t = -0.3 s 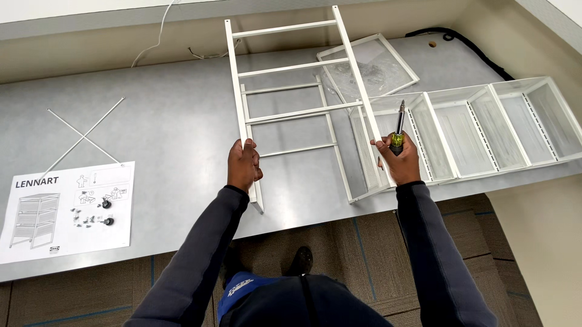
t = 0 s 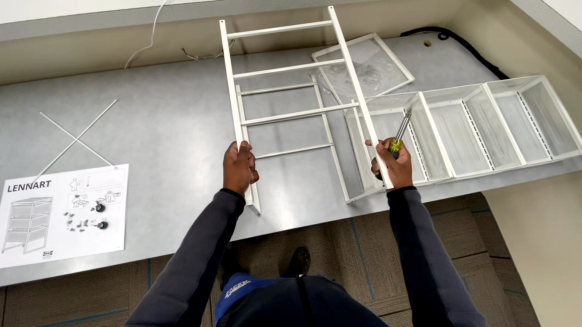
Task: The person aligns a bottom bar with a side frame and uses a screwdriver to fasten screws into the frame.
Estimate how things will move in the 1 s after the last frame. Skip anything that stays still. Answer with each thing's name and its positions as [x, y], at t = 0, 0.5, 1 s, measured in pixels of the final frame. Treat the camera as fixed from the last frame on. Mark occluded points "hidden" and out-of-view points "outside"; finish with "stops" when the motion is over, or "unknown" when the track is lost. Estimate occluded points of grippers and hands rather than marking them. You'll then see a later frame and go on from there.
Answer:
yellow and black screwdriver: [398, 137] [396, 144] [389, 146]

